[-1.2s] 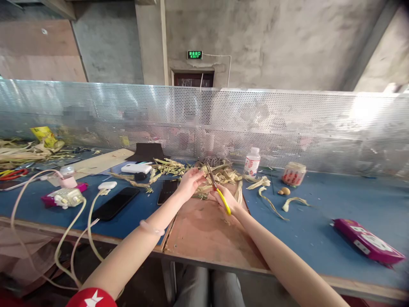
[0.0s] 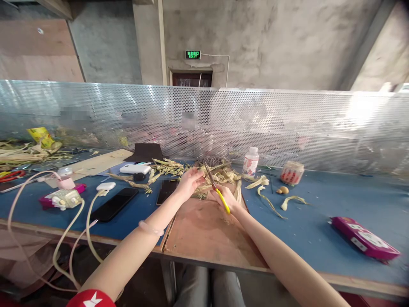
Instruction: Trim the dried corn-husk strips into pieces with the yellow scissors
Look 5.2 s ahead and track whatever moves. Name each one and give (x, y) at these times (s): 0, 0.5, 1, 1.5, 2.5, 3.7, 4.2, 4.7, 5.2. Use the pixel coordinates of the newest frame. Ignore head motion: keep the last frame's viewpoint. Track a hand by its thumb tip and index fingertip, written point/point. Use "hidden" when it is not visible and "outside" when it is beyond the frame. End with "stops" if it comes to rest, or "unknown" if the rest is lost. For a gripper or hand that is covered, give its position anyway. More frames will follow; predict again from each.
yellow and red scissors: (217, 189) (216, 189) (217, 188) (216, 189) (217, 188) (234, 185) (259, 193) (264, 201) (265, 202)
small tied corn-husk bundle: (203, 171) (202, 171) (203, 172) (203, 172) (204, 173) (211, 168) (236, 180) (245, 190) (244, 190)
left hand: (204, 173)/(199, 173) (203, 172)/(198, 172) (201, 170)/(198, 170) (202, 171)/(199, 170) (205, 174)/(200, 173) (210, 166)/(207, 166) (235, 178)/(233, 178) (245, 190)/(241, 184) (244, 191)/(240, 185)
right hand: (214, 193)/(217, 196) (213, 193)/(216, 196) (212, 192)/(215, 195) (211, 193)/(213, 195) (212, 192)/(215, 195) (224, 186)/(229, 193) (251, 194)/(254, 206) (257, 204)/(250, 204) (257, 206)/(255, 208)

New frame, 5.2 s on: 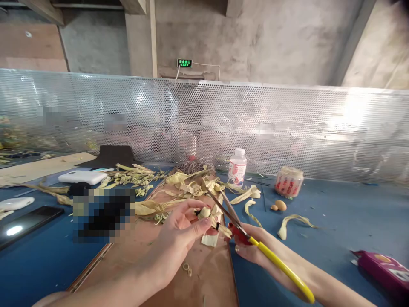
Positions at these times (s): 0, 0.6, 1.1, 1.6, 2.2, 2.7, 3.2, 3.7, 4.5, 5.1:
left hand: (210, 221)/(204, 208) (213, 222)/(207, 210) (214, 223)/(208, 212) (214, 222)/(209, 211) (211, 224)/(204, 215) (213, 225)/(205, 219) (213, 227)/(204, 219) (212, 227)/(203, 217) (211, 220)/(204, 211) (212, 223)/(201, 216)
right hand: (234, 248)/(233, 250) (235, 253)/(243, 255) (235, 253)/(242, 256) (235, 254)/(248, 255) (235, 257)/(243, 259) (238, 259)/(243, 260) (236, 257)/(248, 259) (234, 257)/(252, 262) (237, 258)/(243, 261) (240, 263)/(241, 263)

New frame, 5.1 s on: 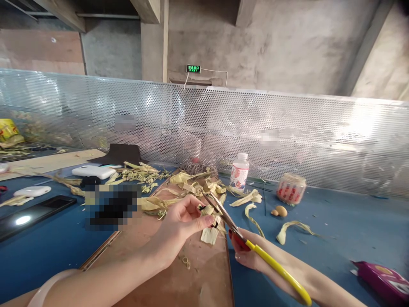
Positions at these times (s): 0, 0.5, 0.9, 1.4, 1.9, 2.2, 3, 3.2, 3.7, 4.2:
yellow and red scissors: (246, 242) (246, 243) (245, 243) (244, 236) (241, 227) (245, 224) (243, 226) stops
small tied corn-husk bundle: (210, 216) (211, 217) (211, 217) (203, 207) (201, 202) (202, 202) (203, 204) (202, 203) (202, 204) (203, 206)
left hand: (212, 218)/(202, 212) (213, 220)/(202, 213) (213, 219)/(202, 213) (207, 209)/(201, 202) (204, 207)/(201, 198) (205, 211)/(203, 199) (207, 211)/(205, 201) (207, 210)/(203, 200) (206, 211)/(204, 200) (208, 215)/(205, 202)
right hand: (236, 258)/(238, 258) (237, 254)/(246, 259) (235, 253)/(245, 260) (235, 251)/(231, 250) (242, 236)/(244, 223) (247, 234)/(246, 221) (248, 232)/(247, 224) (249, 230)/(249, 225) (247, 235)/(248, 225) (247, 236)/(247, 224)

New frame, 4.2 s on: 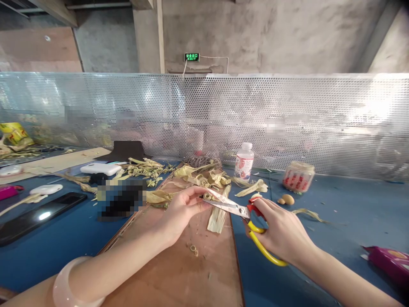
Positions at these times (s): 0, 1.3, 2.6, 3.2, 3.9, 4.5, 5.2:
yellow and red scissors: (247, 216) (246, 217) (247, 216) (248, 216) (255, 209) (248, 214) (246, 216)
left hand: (212, 205)/(209, 193) (213, 207)/(211, 195) (214, 205)/(212, 196) (211, 200)/(210, 192) (208, 197)/(204, 194) (210, 200)/(205, 192) (210, 203)/(206, 193)
right hand: (252, 224)/(252, 213) (251, 225)/(251, 213) (253, 223)/(252, 216) (254, 221)/(254, 216) (250, 213)/(262, 215) (251, 222)/(253, 215) (253, 224)/(251, 215)

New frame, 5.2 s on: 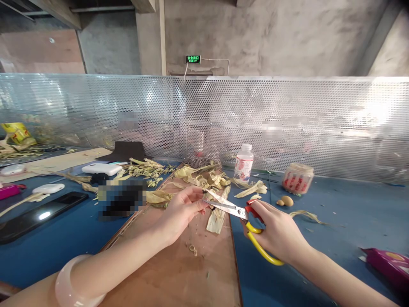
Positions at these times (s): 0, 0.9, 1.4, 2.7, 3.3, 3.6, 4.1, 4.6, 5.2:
small tied corn-husk bundle: (208, 198) (207, 198) (207, 198) (210, 201) (213, 207) (215, 212) (216, 218) stops
left hand: (209, 203)/(205, 193) (211, 201)/(207, 195) (211, 201)/(207, 196) (211, 204)/(208, 197) (212, 206)/(213, 195) (212, 207)/(215, 197) (211, 214)/(213, 198) stops

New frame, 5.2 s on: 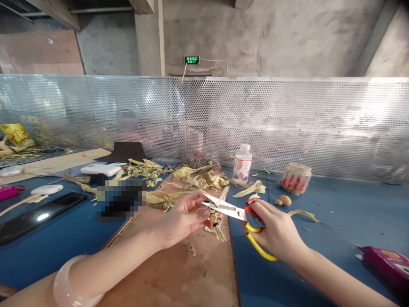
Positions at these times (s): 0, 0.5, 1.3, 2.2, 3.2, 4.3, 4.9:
yellow and red scissors: (245, 217) (244, 221) (244, 220) (244, 221) (244, 222) (254, 213) (256, 244)
small tied corn-husk bundle: (214, 217) (215, 221) (215, 221) (214, 219) (214, 219) (218, 228) (223, 229)
left hand: (210, 212)/(211, 201) (210, 215)/(211, 205) (214, 217)/(214, 208) (211, 211)/(213, 201) (213, 212)/(215, 203) (223, 234)/(219, 222) (224, 236)/(224, 224)
right hand: (250, 221)/(250, 217) (247, 225)/(248, 217) (247, 227)/(249, 219) (245, 228)/(249, 221) (245, 229)/(250, 226) (241, 217)/(241, 217) (239, 241)/(245, 242)

